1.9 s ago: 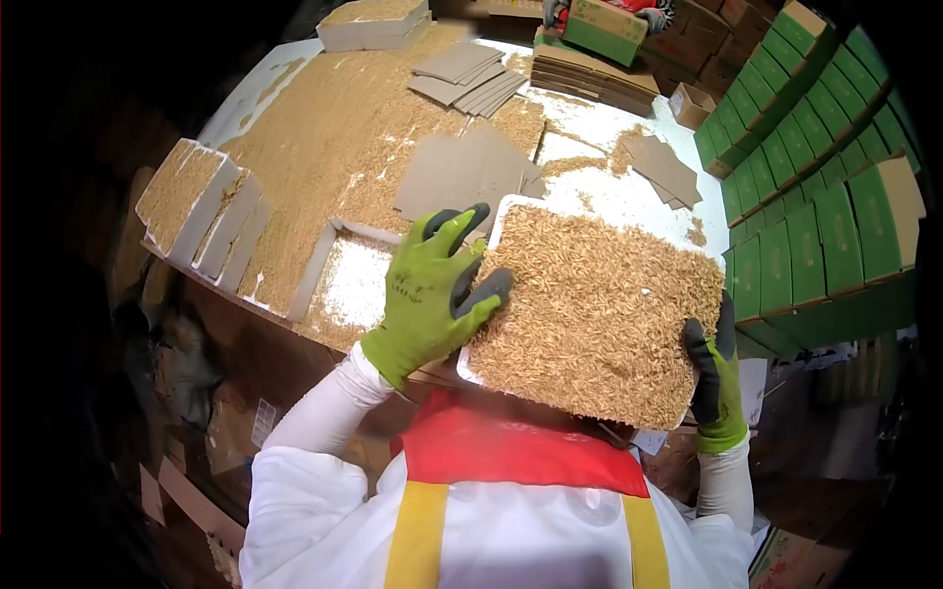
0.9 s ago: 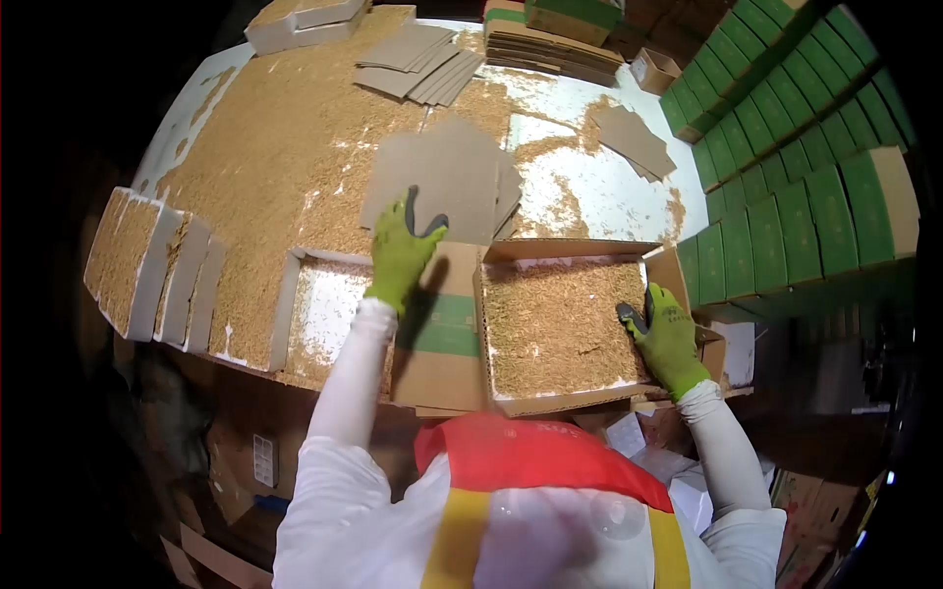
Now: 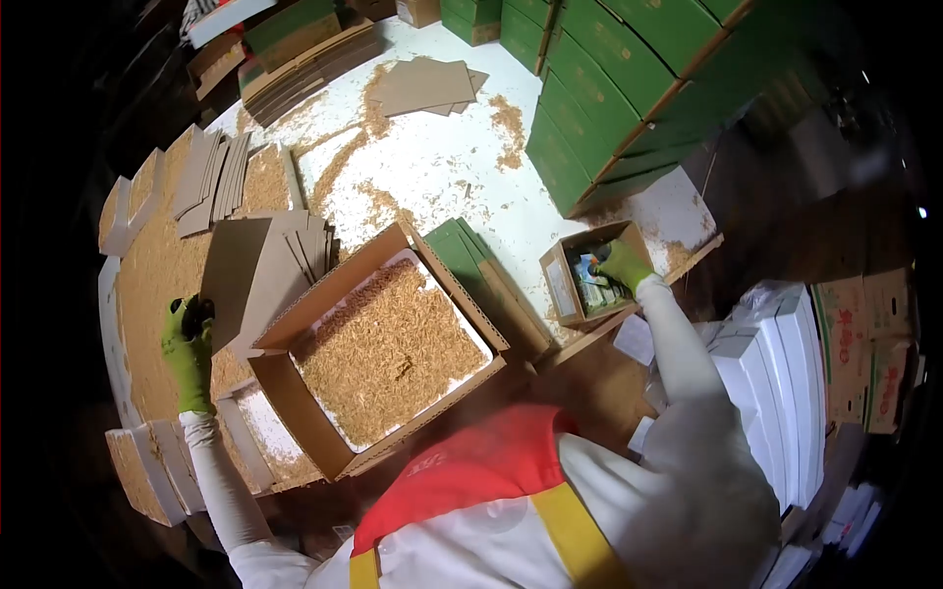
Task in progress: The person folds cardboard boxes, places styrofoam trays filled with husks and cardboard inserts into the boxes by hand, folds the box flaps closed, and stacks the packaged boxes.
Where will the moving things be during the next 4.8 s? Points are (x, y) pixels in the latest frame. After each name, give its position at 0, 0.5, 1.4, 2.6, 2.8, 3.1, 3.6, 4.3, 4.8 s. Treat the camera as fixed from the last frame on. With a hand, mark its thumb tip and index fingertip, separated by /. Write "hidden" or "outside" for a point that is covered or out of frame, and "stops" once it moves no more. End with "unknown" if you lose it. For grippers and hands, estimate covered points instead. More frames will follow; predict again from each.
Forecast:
green and brown cardboard box: (380, 350) (380, 350) (371, 349) outside hidden hidden hidden hidden hidden
cardboard insert sheet: (233, 280) (253, 343) hidden hidden hidden hidden hidden hidden hidden
small packet: (592, 268) (424, 317) hidden hidden hidden hidden hidden hidden hidden
green and brown cardboard box: (474, 272) (474, 272) (474, 272) (474, 272) (474, 272) (474, 272) (404, 315) (397, 298) (376, 280)
left hand: (208, 315)/(202, 303) (269, 422)/(267, 400) (349, 424)/(323, 398) unknown
right hand: (591, 264)/(604, 253) (457, 324)/(433, 289) (414, 322)/(392, 280) (797, 18)/(801, 6) (797, 12)/(815, 9) (573, 257)/(577, 171) (468, 352)/(486, 306) (321, 270)/(322, 250) (241, 293)/(216, 263)

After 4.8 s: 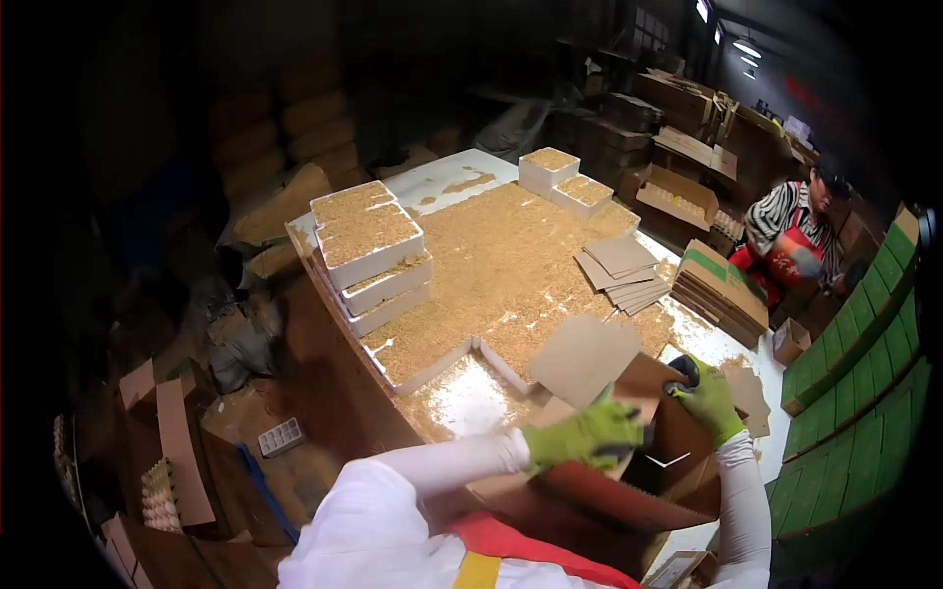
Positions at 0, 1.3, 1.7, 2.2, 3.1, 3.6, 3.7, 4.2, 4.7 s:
green and brown cardboard box: (634, 456) (633, 476) (657, 469) (621, 480) (632, 478) (631, 474) (629, 474) (627, 489) (627, 489)
white foam tray of husks: hidden (420, 344) (420, 344) (420, 344) (413, 338) (423, 350) (444, 350) (663, 433) (657, 484)
left hand: (615, 455)/(638, 438) (633, 433)/(606, 400) (612, 443)/(611, 411) (572, 441)/(566, 422) (400, 356)/(394, 371) (407, 367)/(410, 375) (417, 373)/(420, 374) (592, 448)/(610, 424) (580, 459)/(596, 434)
right hand: (668, 391)/(678, 364) (718, 448)/(712, 467) (699, 516)/(699, 493) (684, 467)/(713, 440) (681, 472)/(710, 447) (689, 462)/(718, 433) (686, 457)/(707, 429) (729, 459)/(727, 439) (718, 508)/(721, 492)

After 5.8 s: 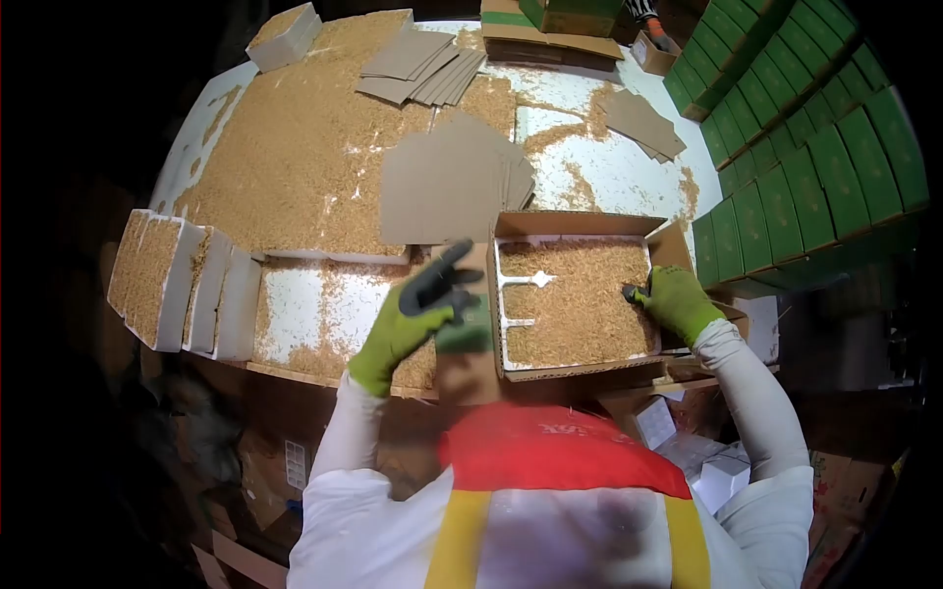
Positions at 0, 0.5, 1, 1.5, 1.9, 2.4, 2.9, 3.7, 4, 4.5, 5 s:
green and brown cardboard box: (582, 297) (582, 297) (582, 297) (582, 297) (582, 297) (581, 299) (641, 249) hidden hidden hidden hidden
cardboard insert sheet: (439, 188) (431, 179) (418, 191) (493, 144) (584, 300) (581, 308) (581, 308) hidden hidden hidden hidden
small packet: hidden hidden (713, 332) (737, 333) (691, 288) hidden hidden hidden hidden hidden hidden
green and brown cardboard box: (464, 331) (464, 331) (464, 331) (464, 331) (464, 331) (464, 331) (464, 331) (464, 331) (464, 331) (464, 331) (608, 312)
left hand: (465, 302)/(462, 249) (422, 216)/(409, 180) (385, 230)/(372, 183) (427, 193)/(439, 164) (580, 363)/(595, 353) (535, 325)/(526, 282) (563, 218)/(562, 205) unknown
right hand: (629, 293)/(653, 286) (758, 319)/(759, 318) (715, 339)/(713, 331) (733, 328)/(744, 329) (679, 290)/(694, 261) (631, 315)/(635, 285) (712, 237)/(711, 202) unknown

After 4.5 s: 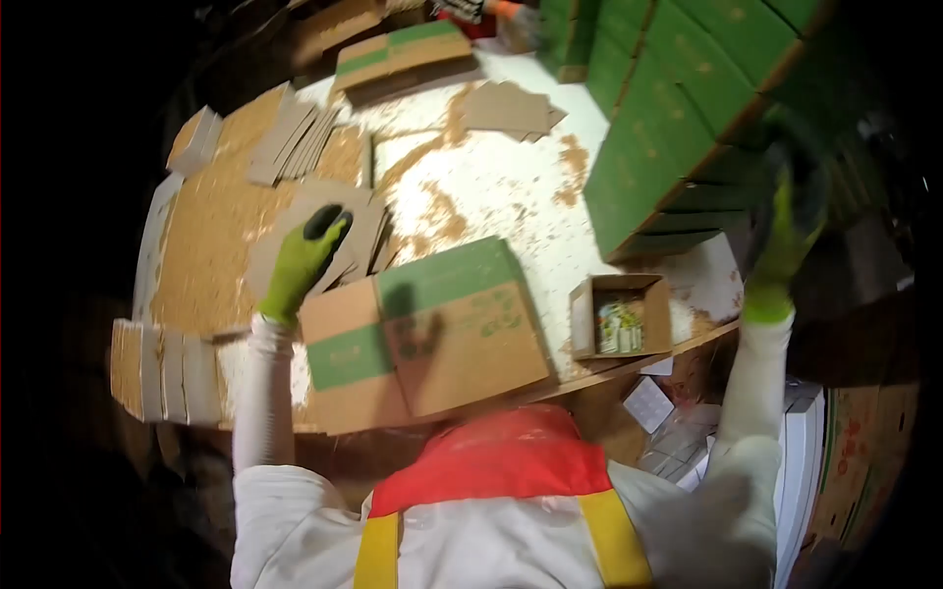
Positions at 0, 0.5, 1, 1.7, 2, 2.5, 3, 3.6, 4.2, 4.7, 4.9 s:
green and brown cardboard box: (420, 336) (376, 336) (404, 360) (341, 342) (356, 310) (378, 302) (383, 319) (403, 325) (364, 343) (372, 324) (368, 321)
pile of cardboard sheets: (324, 239) (324, 239) (324, 239) (324, 239) (324, 239) (324, 239) (324, 239) (324, 239) (324, 239) (331, 206) (352, 194)
left hand: (345, 226)/(340, 209) (293, 429)/(286, 382) (313, 329)/(275, 281) (334, 456)/(328, 407) (331, 356)/(329, 316) (335, 321)/(337, 290) (310, 306)/(288, 286) (315, 368)/(298, 337) (335, 377)/(310, 355) (327, 371)/(317, 348) (327, 367)/(313, 342)
right hand: (771, 162)/(774, 122) (503, 366)/(500, 319) (361, 277)/(368, 254) (315, 269)/(319, 251) (297, 249)/(279, 210) (406, 337)/(391, 306) (422, 228)/(466, 174) (510, 341)/(510, 323) (244, 343)/(222, 335) (305, 268)/(305, 260) (270, 304)/(289, 307)

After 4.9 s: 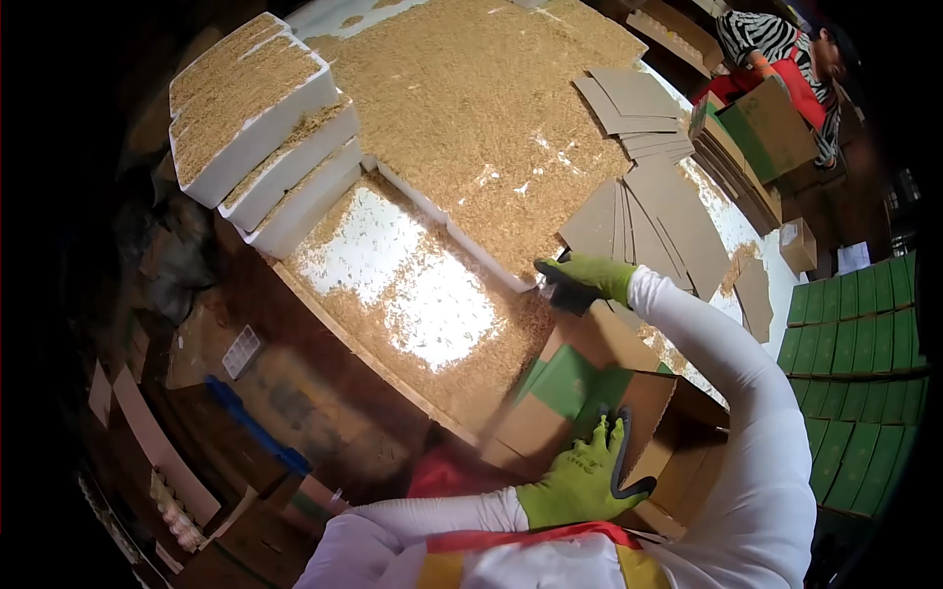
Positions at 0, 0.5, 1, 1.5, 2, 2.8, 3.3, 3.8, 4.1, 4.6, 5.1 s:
green and brown cardboard box: (663, 442) (640, 447) (675, 465) (647, 408) (657, 460) (670, 471) (670, 471) (670, 471) (670, 471) (654, 469) (767, 460)
white foam tray of husks: (516, 221) (527, 222) (708, 314) (698, 513) (658, 465) (656, 466) (656, 466) (656, 466) hidden hidden hidden
cardboard insert sheet: hidden hidden hidden hidden hidden (663, 232) (658, 220) (735, 366) (694, 473) (651, 471) (651, 471)
small packet: hidden hidden hidden hidden hidden hidden (687, 503) (738, 507) (729, 514) hidden hidden
left hand: (645, 483)/(611, 415) (640, 477)/(609, 413) (641, 468)/(658, 420) (635, 454)/(644, 410) (621, 449)/(640, 419) (667, 304)/(688, 272) (651, 251)/(680, 237) (722, 439)/(764, 442) (678, 529)/(712, 513) (618, 456)/(634, 407) (773, 435)/(757, 418)
right hand: (538, 266)/(552, 292) (527, 255)/(536, 233) (779, 343)/(752, 322) (745, 509)/(739, 472) (693, 459)/(705, 429) (741, 540)/(769, 527) (682, 507)/(691, 504) (743, 511)/(747, 492) (718, 511)/(747, 489) (671, 499)/(708, 476) (815, 489)/(816, 448)

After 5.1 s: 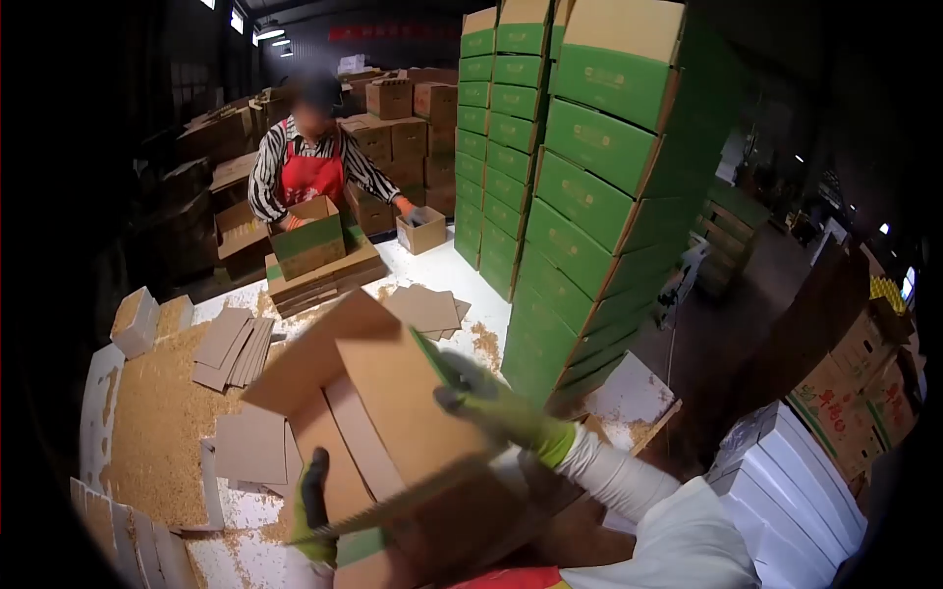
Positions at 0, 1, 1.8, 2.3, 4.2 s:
green and brown cardboard box: (390, 442) hidden (646, 68) (646, 68) hidden
tall stack of green boxes: (597, 221) (597, 221) (647, 206) (658, 196) hidden
left hand: (316, 453)/(338, 444) (567, 228)/(533, 171) (611, 358)/(566, 340) (623, 352)/(579, 325) unknown
right hand: (439, 392)/(439, 357) (726, 104)/(727, 85) (771, 133)/(760, 128) (757, 124)/(748, 119) unknown

